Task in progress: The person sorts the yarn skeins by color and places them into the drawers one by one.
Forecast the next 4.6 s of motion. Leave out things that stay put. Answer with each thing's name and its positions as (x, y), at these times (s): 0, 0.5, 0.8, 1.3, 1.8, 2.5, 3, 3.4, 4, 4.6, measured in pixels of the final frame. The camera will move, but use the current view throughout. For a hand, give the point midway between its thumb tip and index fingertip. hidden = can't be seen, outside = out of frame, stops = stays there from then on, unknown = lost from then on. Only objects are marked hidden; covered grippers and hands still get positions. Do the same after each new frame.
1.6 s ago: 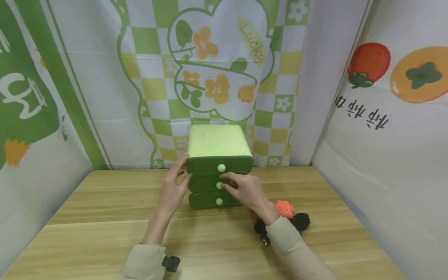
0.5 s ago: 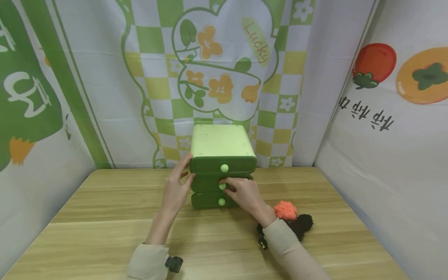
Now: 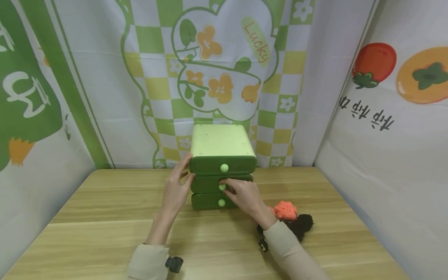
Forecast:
middle green drawer with round knob: (222, 185) (222, 187) (222, 191) (223, 195) stops
right hand: (216, 187) (216, 189) (216, 192) (216, 198) (216, 201) (230, 188) (252, 174) (254, 180) (254, 197) (259, 210)

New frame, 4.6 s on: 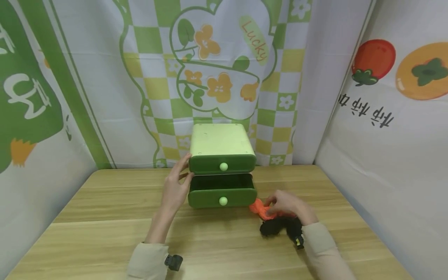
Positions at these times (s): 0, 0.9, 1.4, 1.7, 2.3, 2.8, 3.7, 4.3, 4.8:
orange yarn skein: (262, 209) (262, 206) (265, 193) (265, 180) (259, 172) (248, 175) (237, 184) stops
right hand: (259, 209) (258, 205) (262, 195) (262, 185) (258, 175) (248, 175) (239, 179) (247, 175) (261, 176)

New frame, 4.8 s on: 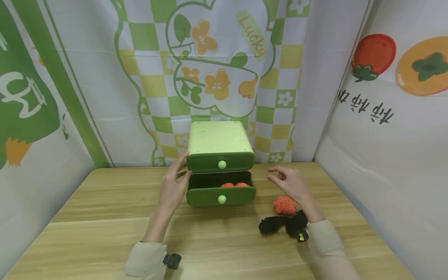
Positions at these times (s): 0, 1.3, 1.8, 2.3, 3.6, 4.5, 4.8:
orange yarn skein: (285, 205) (285, 205) (283, 206) (285, 206) (277, 193) (266, 179) (261, 174)
right hand: (260, 174) (271, 193) (275, 201) (277, 202) (271, 190) (262, 178) (260, 177)

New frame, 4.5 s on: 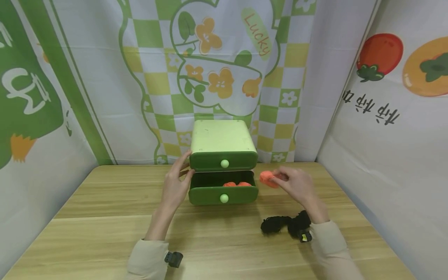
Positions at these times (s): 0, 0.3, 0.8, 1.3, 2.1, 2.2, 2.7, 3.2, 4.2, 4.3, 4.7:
orange yarn skein: (270, 179) (265, 174) (256, 172) (245, 178) (240, 178) (239, 178) (241, 178) (236, 181) stops
right hand: (265, 178) (263, 176) (253, 176) (241, 178) (244, 176) (244, 176) (247, 185) (243, 181) (226, 191) (223, 193) (218, 197)

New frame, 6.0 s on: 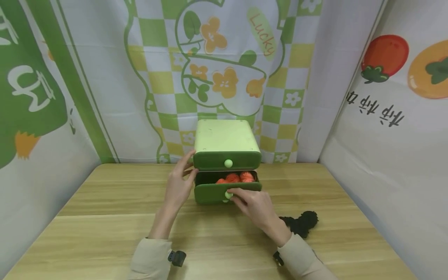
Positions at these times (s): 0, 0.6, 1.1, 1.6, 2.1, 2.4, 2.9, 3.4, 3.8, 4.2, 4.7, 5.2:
middle green drawer with round knob: (228, 190) (227, 187) (227, 184) (227, 182) stops
right hand: (223, 194) (222, 189) (222, 185) (222, 184) (222, 181) (226, 179) (223, 190) (222, 196) (222, 197) (221, 198) (219, 202) (220, 208)

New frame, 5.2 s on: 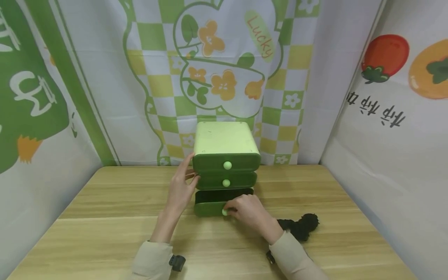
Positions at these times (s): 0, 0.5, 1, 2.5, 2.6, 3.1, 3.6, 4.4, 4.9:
right hand: (219, 210) (222, 215) (222, 218) (258, 212) (259, 212) (263, 217) (265, 224) stops

